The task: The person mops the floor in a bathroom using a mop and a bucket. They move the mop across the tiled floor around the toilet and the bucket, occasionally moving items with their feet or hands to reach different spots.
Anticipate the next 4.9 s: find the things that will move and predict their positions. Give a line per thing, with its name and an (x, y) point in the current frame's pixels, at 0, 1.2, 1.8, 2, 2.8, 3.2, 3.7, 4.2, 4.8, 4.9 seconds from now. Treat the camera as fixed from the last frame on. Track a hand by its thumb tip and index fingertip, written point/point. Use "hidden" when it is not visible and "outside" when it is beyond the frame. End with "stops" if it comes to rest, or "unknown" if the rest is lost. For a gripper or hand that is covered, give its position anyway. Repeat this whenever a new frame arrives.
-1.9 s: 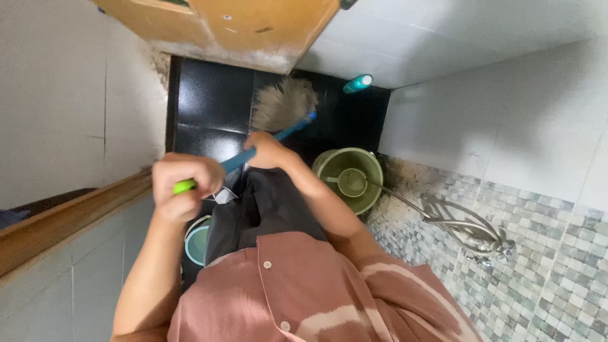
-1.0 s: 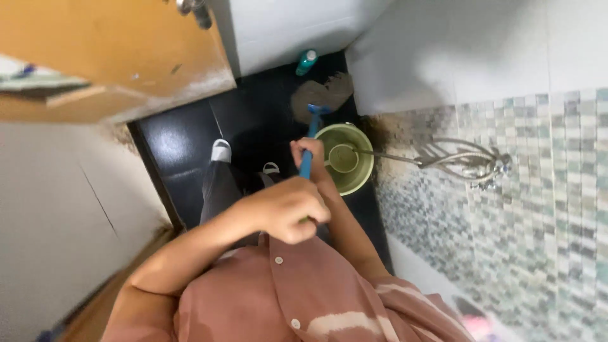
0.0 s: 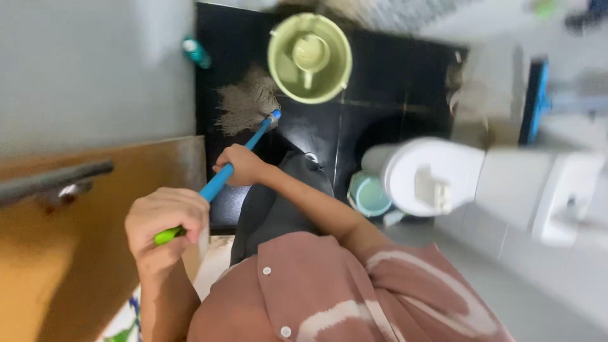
string mop with blue handle: (258, 134) (308, 145) (319, 137) (348, 138) (351, 141) (265, 115) (293, 122) (331, 147) (258, 107) (249, 102)
left hand: (185, 253)/(186, 235) (333, 266)/(325, 259) (311, 243)/(309, 232) (325, 227)/(322, 219) (353, 234)/(351, 223) (305, 222)/(299, 215) (258, 214)/(263, 204) (276, 195)/(277, 186) (253, 208)/(250, 202) (260, 206)/(256, 199)
right hand: (216, 172)/(232, 174) (271, 172)/(282, 184) (262, 178)/(271, 179) (293, 177)/(296, 175) (307, 163)/(315, 175) (238, 148)/(250, 158) (251, 151)/(259, 159) (299, 154)/(296, 164) (225, 127)/(232, 143) (221, 124)/(227, 129)

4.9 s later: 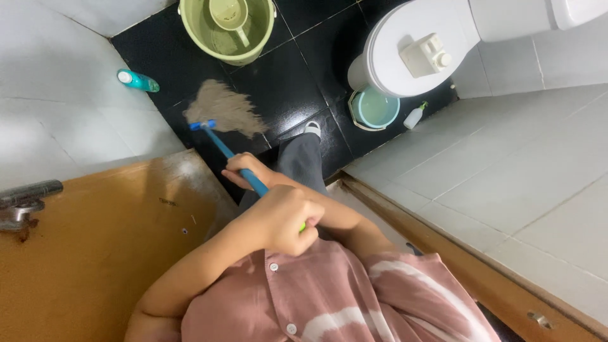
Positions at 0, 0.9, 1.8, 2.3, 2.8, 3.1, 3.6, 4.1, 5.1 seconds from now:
string mop with blue handle: (219, 143) (342, 151) (276, 54) (294, 98) (341, 129) (341, 85) (335, 0) (354, 39) outside
left hand: (310, 230)/(302, 227) (315, 235)/(310, 228) (298, 174)/(290, 171) (278, 142)/(276, 148) (338, 189)/(331, 184) (366, 200)/(354, 192) (363, 114)/(355, 115) (369, 79)/(367, 89) (354, 103)/(349, 101)
right hand: (223, 172)/(230, 169) (309, 170)/(316, 176) (264, 90)/(275, 97) (268, 127)/(272, 125) (314, 141)/(319, 150) (320, 108)/(326, 120) (313, 40)/(319, 52) (307, 75)/(314, 80) (298, 17)/(304, 28)

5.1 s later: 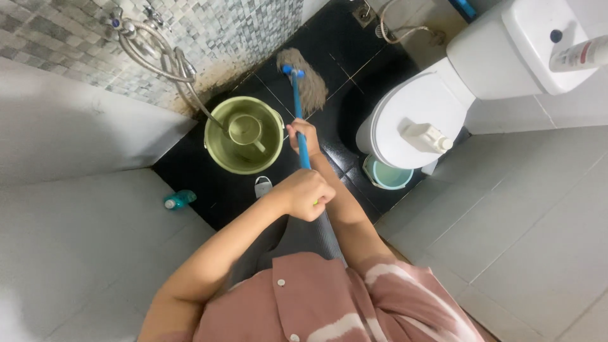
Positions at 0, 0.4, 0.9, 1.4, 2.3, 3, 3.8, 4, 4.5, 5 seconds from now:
string mop with blue handle: (297, 100) (282, 99) (309, 182) (280, 129) (268, 113) (369, 241) (275, 135) (260, 114) (306, 166) (379, 280)
left hand: (318, 205)/(311, 204) (275, 185)/(274, 185) (253, 165)/(253, 173) (222, 224)/(218, 216) (175, 135)/(177, 136) (337, 233)/(333, 237) (273, 240)/(263, 236) (262, 212)/(255, 207) (253, 215)/(253, 209) (353, 322)/(347, 313)
right hand: (287, 128)/(293, 135) (269, 138)/(273, 138) (280, 178)/(281, 181) (256, 146)/(261, 159) (230, 131)/(236, 132) (331, 218)/(333, 221) (262, 150)/(269, 162) (252, 133)/(257, 144) (264, 165)/(269, 166) (335, 248)/(338, 248)

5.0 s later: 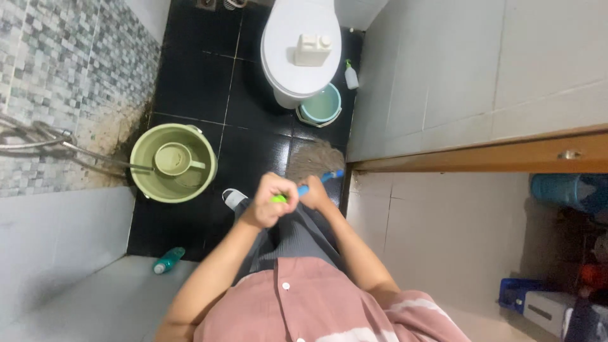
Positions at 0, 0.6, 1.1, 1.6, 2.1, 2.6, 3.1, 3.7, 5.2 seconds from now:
string mop with blue handle: (326, 177) (288, 168) (227, 126) (270, 144) (318, 179) (266, 116) (250, 106) (270, 163) (300, 146)
left hand: (287, 206)/(286, 207) (282, 266)/(278, 260) (231, 220)/(231, 212) (175, 194)/(175, 188) (255, 210)/(254, 207) (271, 215)/(264, 210) (179, 169)/(180, 163) (173, 142)/(174, 147) (257, 199)/(253, 198)
right hand: (296, 192)/(300, 191) (264, 193)/(276, 199) (217, 167)/(225, 169) (223, 170)/(230, 173) (284, 182)/(286, 192) (251, 143)/(258, 153) (218, 144)/(223, 145) (236, 161)/(238, 169) (268, 158)/(273, 172)

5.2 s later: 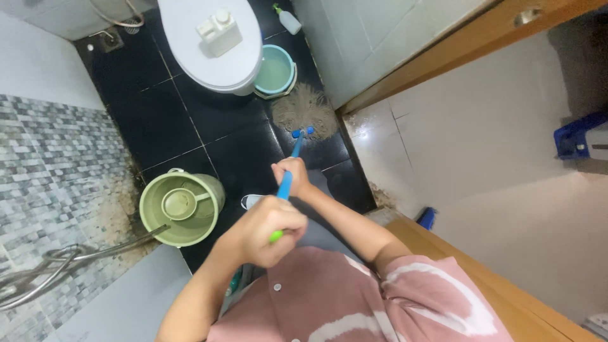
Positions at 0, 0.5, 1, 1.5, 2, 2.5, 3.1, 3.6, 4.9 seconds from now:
string mop with blue handle: (297, 146) (196, 154) (166, 152) (127, 127) (37, 35) (44, 2) outside outside outside
left hand: (288, 239)/(284, 240) (252, 249)/(244, 254) (230, 231)/(223, 235) (180, 206)/(170, 209) (49, 81)/(44, 84) (73, 68)/(64, 66) outside outside outside
right hand: (273, 166)/(285, 177) (206, 188)/(222, 190) (194, 179)/(207, 179) (164, 160)/(178, 162) (95, 89)/(111, 90) (104, 66)/(110, 64) (90, 67)/(101, 60) (102, 15)/(112, 17) (52, 52)/(62, 48)

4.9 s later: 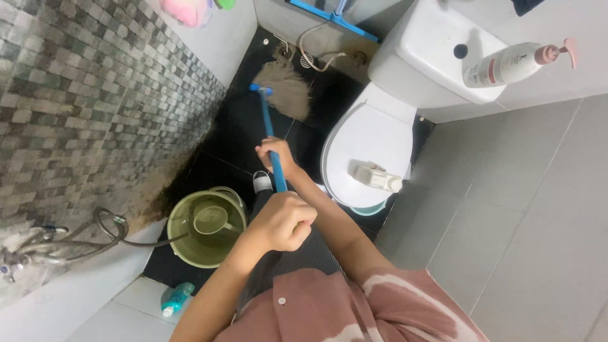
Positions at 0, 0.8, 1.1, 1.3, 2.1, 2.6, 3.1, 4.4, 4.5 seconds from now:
string mop with blue handle: (267, 119) (199, 83) (204, 74) (203, 80) (220, 122) (232, 80) (216, 119) (236, 174) (252, 201)
left hand: (307, 225)/(296, 225) (236, 211)/(229, 202) (235, 204)/(229, 195) (245, 204)/(239, 195) (258, 265)/(255, 256) (256, 220)/(250, 211) (184, 228)/(177, 221) (164, 267)/(164, 263) (152, 279)/(159, 273)
right hand: (256, 149)/(266, 156) (217, 136)/(226, 142) (220, 130)/(227, 135) (222, 131)/(231, 136) (237, 170)/(246, 174) (243, 139)/(247, 143) (219, 169)/(229, 172) (219, 192)/(224, 191) (225, 204)/(225, 201)

